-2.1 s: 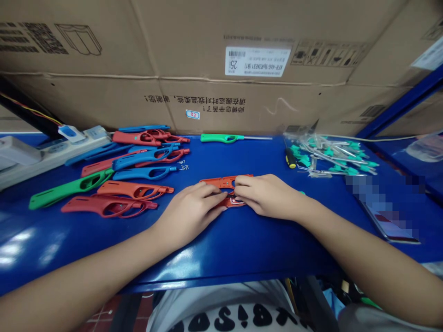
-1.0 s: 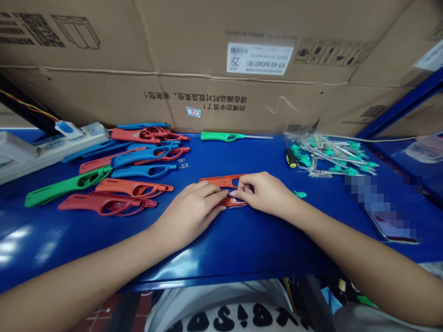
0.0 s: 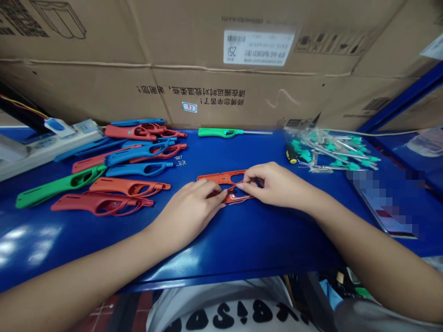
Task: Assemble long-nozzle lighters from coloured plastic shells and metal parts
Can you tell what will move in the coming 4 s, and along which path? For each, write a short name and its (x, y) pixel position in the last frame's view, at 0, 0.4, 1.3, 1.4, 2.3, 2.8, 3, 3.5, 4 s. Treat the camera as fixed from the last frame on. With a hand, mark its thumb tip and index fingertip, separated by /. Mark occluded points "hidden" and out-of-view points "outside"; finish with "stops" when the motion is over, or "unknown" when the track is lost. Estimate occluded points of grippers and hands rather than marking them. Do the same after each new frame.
left hand: (225, 203)/(229, 196) (222, 203)/(227, 196) (218, 204)/(233, 200) (218, 204)/(233, 200) (219, 203)/(231, 201) (217, 206)/(230, 201) stops
right hand: (242, 187)/(250, 193) (248, 198)/(247, 199) (244, 194)/(245, 198) (244, 194)/(245, 198) (244, 195)/(246, 198) (242, 214)/(247, 208) (237, 198)/(242, 201) (238, 195)/(244, 195) (232, 192)/(239, 197)

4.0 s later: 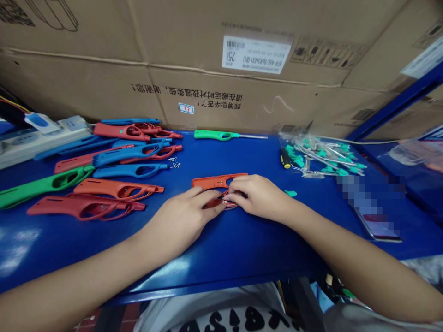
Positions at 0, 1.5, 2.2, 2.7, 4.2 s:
green plastic trigger: hidden (257, 177) (237, 192) (225, 198) (223, 198)
metal nozzle tube with green tip: (290, 194) (272, 199) hidden hidden (281, 183)
left hand: (211, 211)/(228, 205) (213, 207)/(222, 201) stops
right hand: (227, 196)/(234, 201) (264, 179)/(266, 180) (249, 195)/(248, 198) (238, 199)/(238, 203) (245, 203)/(238, 206)

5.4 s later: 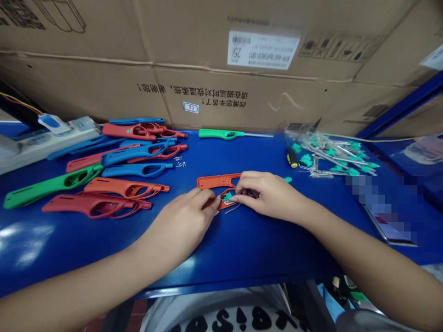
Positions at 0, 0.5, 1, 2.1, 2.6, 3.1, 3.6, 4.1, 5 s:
small piezo igniter with wire: hidden hidden hidden (231, 195) (230, 202) (227, 195) (220, 186) stops
metal nozzle tube with green tip: (287, 180) (279, 198) (281, 198) hidden hidden hidden (298, 196) stops
left hand: (216, 210)/(217, 208) (219, 207)/(226, 199) (220, 209)/(231, 195) (225, 196)/(223, 216) (227, 193)/(221, 212) (225, 190)/(220, 206) (220, 183)/(219, 195) (222, 188)/(221, 200) (220, 186)/(223, 198)
right hand: (234, 196)/(240, 199) (321, 146)/(320, 136) (307, 151)/(315, 155) (238, 199)/(231, 196) (241, 202)/(231, 204) (243, 193)/(230, 180) (235, 202)/(236, 205) (230, 193)/(234, 192) (230, 192)/(229, 196)

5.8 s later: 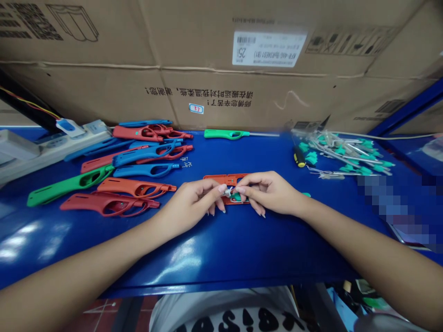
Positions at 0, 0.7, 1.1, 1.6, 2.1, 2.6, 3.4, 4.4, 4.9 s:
left hand: (227, 188)/(225, 206) (227, 188)/(229, 197) (228, 190)/(229, 199) (227, 191)/(229, 199) (228, 191)/(230, 199) (229, 191)/(228, 202) (229, 191)/(226, 204) stops

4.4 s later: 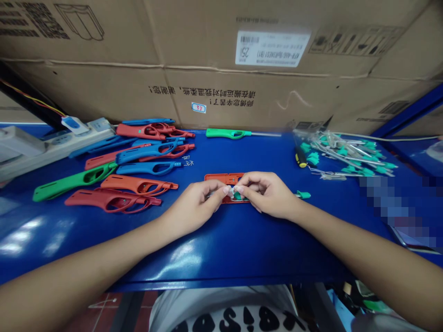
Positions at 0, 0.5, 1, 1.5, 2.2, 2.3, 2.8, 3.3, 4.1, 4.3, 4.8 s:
orange lighter shell base half: (229, 200) (229, 200) (229, 200) (228, 193) (225, 194) (225, 193) (222, 194) (222, 195) (234, 194) stops
small piezo igniter with wire: (230, 191) (231, 191) (231, 189) (229, 194) (225, 195) (226, 194) (223, 195) (223, 197) hidden hidden hidden
left hand: (232, 189)/(227, 204) (233, 188)/(224, 204) (231, 189)/(229, 196) (226, 197)/(228, 195) (221, 197)/(222, 194) (221, 197)/(224, 194) (219, 196)/(221, 195) (219, 196)/(220, 197) (226, 207)/(242, 199) stops
right hand: (234, 191)/(239, 195) (233, 189)/(239, 193) (234, 189)/(237, 193) (239, 181)/(237, 184) (240, 183)/(235, 185) (239, 187)/(232, 188) (240, 203)/(227, 200) (243, 205)/(230, 198) (251, 195)/(251, 197) (253, 193)/(249, 196) (255, 193)/(252, 196)

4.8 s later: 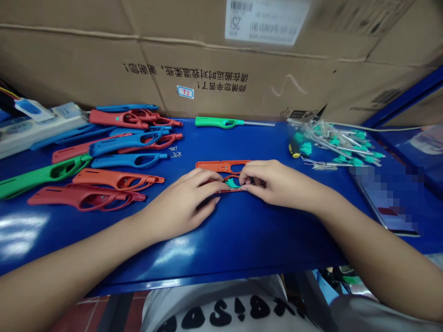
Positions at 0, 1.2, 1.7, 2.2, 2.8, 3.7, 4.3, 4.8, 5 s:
orange lighter shell cover half: (224, 166) (224, 166) (226, 165) (220, 171) (220, 182) (220, 183) (220, 184) (221, 178) (221, 177)
metal nozzle tube with green tip: hidden hidden (257, 184) (261, 184) hidden hidden hidden hidden (301, 171)
left hand: (217, 199)/(233, 192) (215, 194)/(233, 190) (214, 193)/(234, 190) (207, 177)/(220, 162) (209, 193)/(215, 178) (209, 193)/(212, 183) (209, 194)/(211, 184) (212, 188)/(209, 182) (213, 187)/(211, 183)
right hand: (247, 185)/(244, 188) (249, 183)/(242, 186) (249, 171)/(245, 168) (241, 170)/(241, 170) (235, 189)/(229, 176) (235, 191)/(229, 177) (234, 193)/(230, 178) (235, 185)/(235, 179) (236, 183)/(240, 179)

